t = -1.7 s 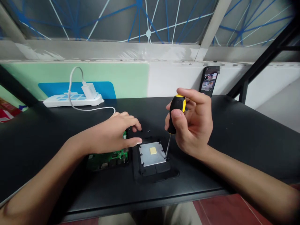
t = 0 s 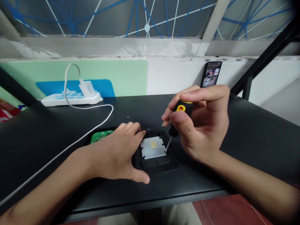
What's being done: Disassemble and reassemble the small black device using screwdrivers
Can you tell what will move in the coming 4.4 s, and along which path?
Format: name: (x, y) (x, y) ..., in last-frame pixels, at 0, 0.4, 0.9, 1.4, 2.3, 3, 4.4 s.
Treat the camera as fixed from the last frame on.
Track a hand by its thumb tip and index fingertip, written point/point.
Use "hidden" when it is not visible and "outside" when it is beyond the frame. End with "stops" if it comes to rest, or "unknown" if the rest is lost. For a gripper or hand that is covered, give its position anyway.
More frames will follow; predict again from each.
black and yellow screwdriver: (176, 124) (172, 125) (179, 123) (180, 124) (182, 125) (182, 126) (180, 125)
right hand: (169, 114)/(182, 104) (182, 113)/(178, 102) (173, 112)/(180, 98) (185, 112)/(184, 101) (180, 118)/(186, 108) (196, 107)/(188, 101) (189, 107)/(182, 96)

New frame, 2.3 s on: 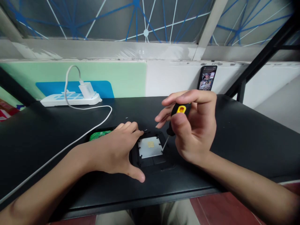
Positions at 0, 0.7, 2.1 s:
right hand: (172, 117)/(178, 108) (187, 108)/(180, 102) (181, 107)/(175, 97)

